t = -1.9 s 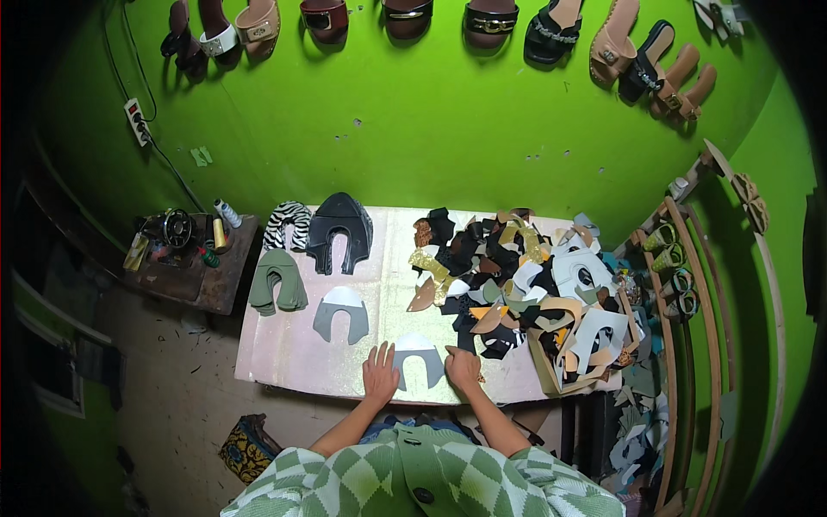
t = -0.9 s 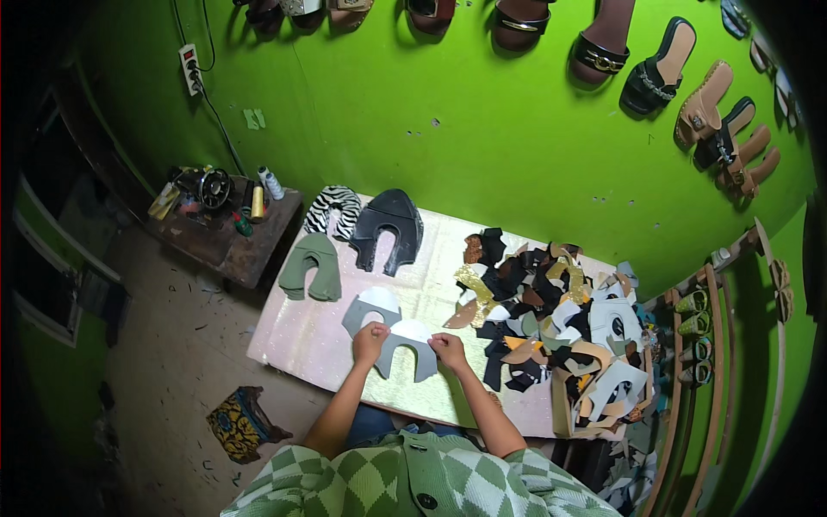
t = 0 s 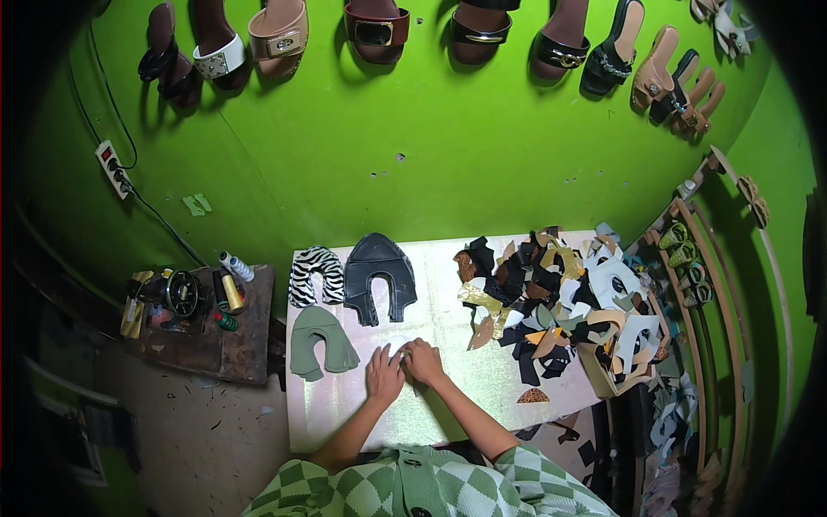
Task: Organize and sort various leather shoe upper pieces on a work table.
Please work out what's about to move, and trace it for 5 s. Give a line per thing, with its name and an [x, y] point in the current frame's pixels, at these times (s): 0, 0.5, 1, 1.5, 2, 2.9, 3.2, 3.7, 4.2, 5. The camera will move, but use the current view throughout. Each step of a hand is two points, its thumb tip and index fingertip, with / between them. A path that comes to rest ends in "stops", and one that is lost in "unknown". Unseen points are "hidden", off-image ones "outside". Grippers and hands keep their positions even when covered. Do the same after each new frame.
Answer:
grey U-shaped leather piece: hidden hidden hidden [563, 309] [520, 368] [494, 393] stops
gold glitter toe cap piece: hidden hidden hidden hidden hidden hidden hidden [563, 306] [493, 341] [503, 343]
left hand: [402, 369]/[399, 351] [465, 354]/[461, 333] [521, 326]/[515, 312] [560, 305]/[556, 286] [501, 352]/[499, 349] [483, 387]/[484, 371] [499, 359]/[499, 343] [516, 337]/[513, 323] [489, 329]/[492, 327] [494, 347]/[497, 329]
right hand: [412, 357]/[406, 349] [525, 353]/[525, 336] [556, 311]/[558, 301] [564, 305]/[560, 304] [525, 362]/[520, 355] [547, 362]/[546, 361] [565, 311]/[564, 303] [562, 309]/[564, 301] [493, 339]/[495, 334] [511, 352]/[507, 334]

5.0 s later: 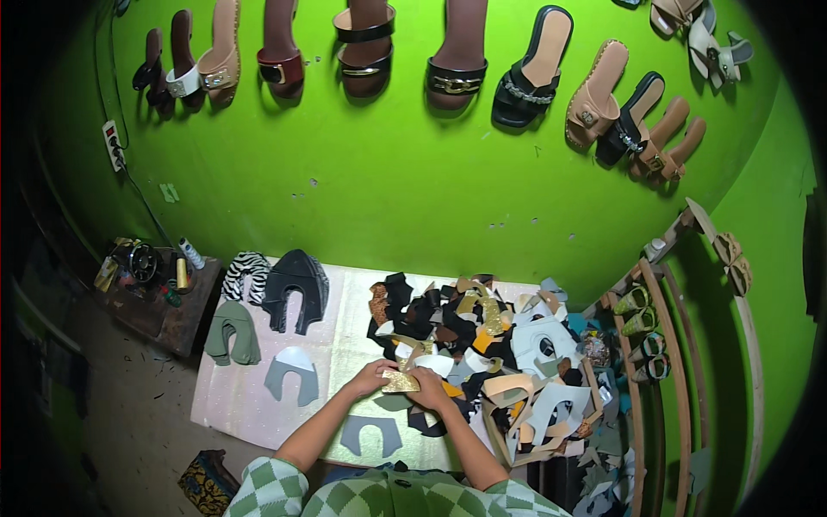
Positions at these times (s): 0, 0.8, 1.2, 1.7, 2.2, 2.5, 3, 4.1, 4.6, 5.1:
gold glitter toe cap piece: [401, 381] [418, 356] hidden hidden hidden hidden hidden hidden hidden hidden
bunch of black leather scraps: [416, 310] [416, 310] [416, 310] [406, 340] [414, 354] [411, 357] [413, 354] [431, 355] [444, 343] [443, 337]
left hand: [390, 382]/[397, 365] [402, 352]/[405, 340] [391, 351]/[393, 334] [376, 339]/[379, 319] [393, 352]/[399, 341] [388, 355]/[397, 350] [383, 356]/[393, 348] [399, 367]/[405, 344] [421, 342]/[432, 324] [432, 328]/[429, 311]
right hand: [408, 391]/[407, 373] [426, 368]/[430, 352] [435, 328]/[442, 297] [408, 336]/[403, 331] [406, 319]/[401, 310] [382, 306]/[375, 293] [441, 309]/[440, 298] [454, 357]/[452, 339] [463, 336]/[470, 321] [448, 338]/[456, 320]

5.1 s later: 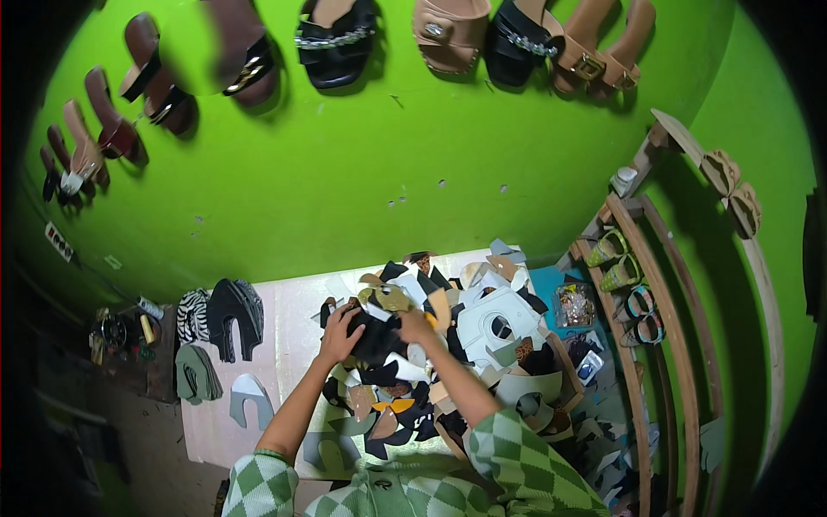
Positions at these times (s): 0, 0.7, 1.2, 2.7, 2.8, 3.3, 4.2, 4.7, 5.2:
white toe cap piece: hidden hidden hidden hidden hidden hidden [488, 330] [332, 397] [321, 425]
stack of white shoe uppers: [496, 323] [496, 323] [496, 323] [478, 329] [471, 321] [415, 293] [396, 316] stops
black leather piece: hidden [434, 284] [429, 252] [446, 267] stops
bunch of black leather scraps: [375, 337] [367, 359] [367, 359] hidden hidden hidden hidden hidden hidden
left hand: [360, 331]/[354, 312] [360, 333]/[359, 326] [378, 332]/[375, 308] [400, 378]/[406, 347] [391, 365]/[400, 350] [362, 351]/[364, 336] [348, 379]/[346, 361] [317, 399]/[325, 384] [321, 424]/[319, 418]
right hand: [392, 331]/[399, 308] [435, 303]/[443, 283] [431, 273]/[443, 259] [486, 325]/[497, 299] [477, 321]/[484, 292] [422, 295]/[444, 269] [486, 329]/[491, 321] [351, 381]/[354, 375] [343, 424]/[348, 419]

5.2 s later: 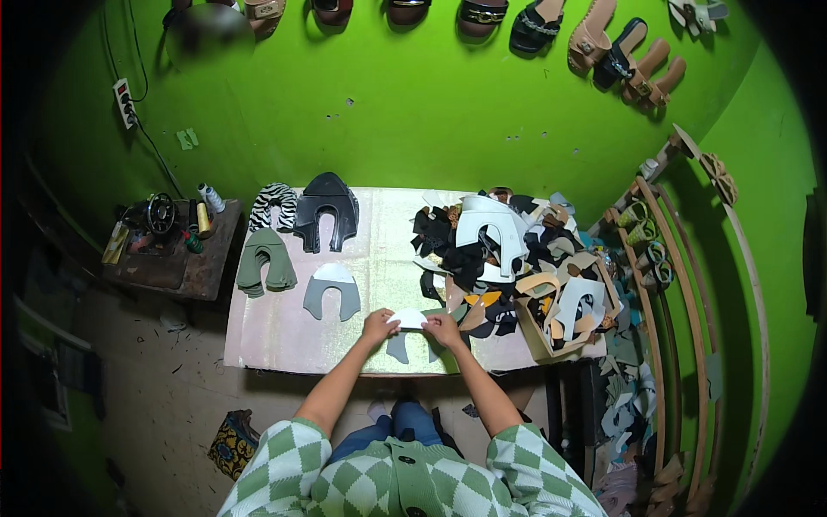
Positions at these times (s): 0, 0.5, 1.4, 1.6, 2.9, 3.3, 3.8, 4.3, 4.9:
grey U-shaped leather piece: [415, 336] [415, 336] [410, 336] [410, 340] [412, 341] [412, 341] [412, 339] [411, 340] [386, 330]
white toe cap piece: [408, 319] [415, 308] [410, 321] [410, 325] [411, 324] [411, 324] [411, 323] [409, 325] [386, 315]
left hand: [403, 322]/[400, 317] [406, 316]/[399, 314] [394, 324]/[390, 323] [393, 327]/[389, 327] [399, 353]/[398, 333] [398, 352]/[394, 334] [387, 341]/[379, 330] [392, 338]/[385, 333] [367, 321]/[362, 319]
right hand: [424, 324]/[427, 321] [430, 309]/[433, 306] [427, 326]/[433, 324] [426, 329]/[433, 326] [424, 343]/[411, 329] [441, 342]/[431, 330] [438, 330]/[437, 321] [428, 333]/[432, 329] [403, 320]/[406, 323]

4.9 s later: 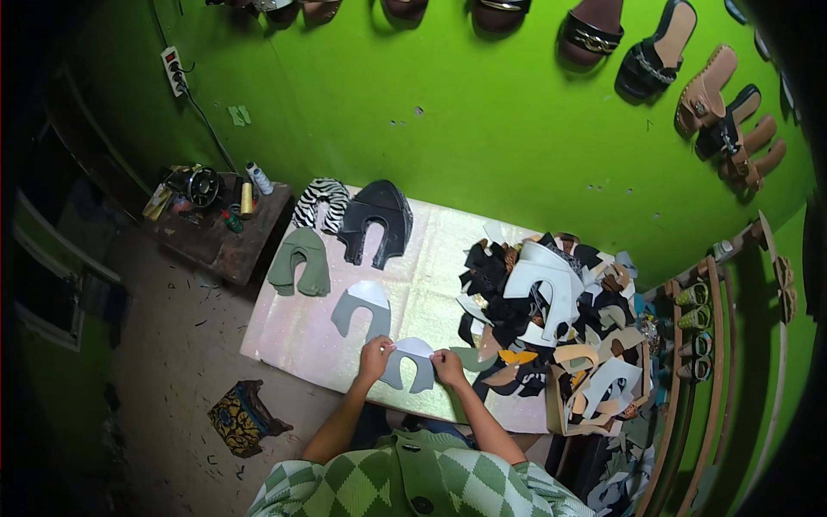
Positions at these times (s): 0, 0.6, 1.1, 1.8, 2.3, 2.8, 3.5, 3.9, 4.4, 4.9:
grey U-shaped leather piece: [410, 362] [368, 311] stops
white toe cap piece: [413, 346] [374, 294] stops
grey U-shaped leather piece: hidden hidden hidden hidden hidden hidden [594, 280] [585, 328] [438, 374] [436, 375]
left hand: [393, 346]/[388, 342] [360, 301]/[356, 296] [362, 309]/[368, 296] [366, 316]/[369, 296] [477, 314]/[484, 290] [559, 309]/[568, 288] [593, 278]/[596, 264] [571, 316]/[566, 318] [419, 366]/[418, 359] [429, 363]/[436, 347]
right hand: [431, 352]/[433, 354] [396, 313]/[401, 316] [378, 318]/[380, 302] [387, 321]/[388, 296] [546, 343]/[549, 327] [586, 323]/[593, 308] [594, 293]/[598, 285] [586, 317]/[592, 305] [455, 375]/[456, 360] [475, 381]/[473, 368]

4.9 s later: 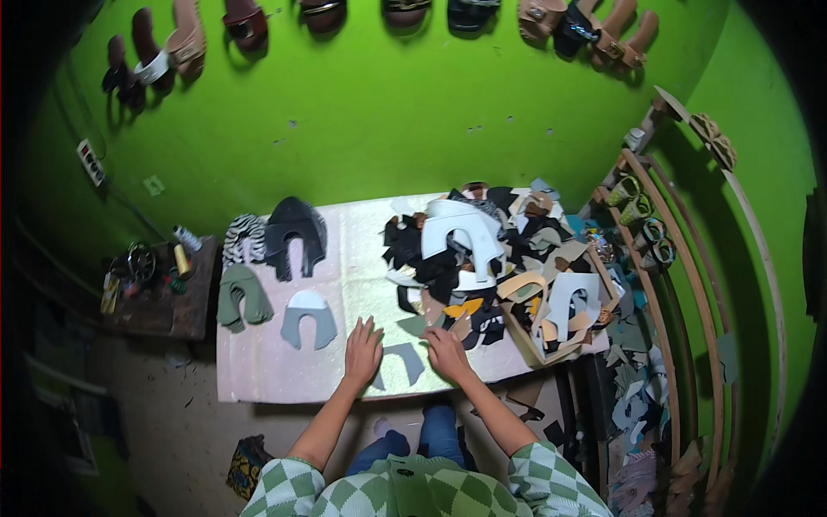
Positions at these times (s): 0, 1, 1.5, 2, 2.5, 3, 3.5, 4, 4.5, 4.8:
bunch of tan, white and grey scraps: hidden [529, 210] [537, 214] [528, 205] [515, 216] [525, 204] [525, 208] [511, 246] stops
left hand: [383, 346]/[383, 329] [507, 225]/[504, 209] [494, 251]/[501, 245] [514, 240]/[513, 224] [479, 216]/[478, 207] [501, 214]/[500, 197] [500, 217]/[504, 206] [493, 202]/[500, 192] [482, 195]/[488, 186] [478, 191]/[483, 180]
right hand: [434, 347]/[426, 336] [523, 237]/[526, 226] [535, 225]/[551, 211] [537, 208]/[540, 195] [527, 235]/[526, 195] [529, 209]/[534, 192] [538, 219]/[538, 207] [529, 219]/[530, 214] [528, 225]/[529, 218] [541, 219]/[540, 212]

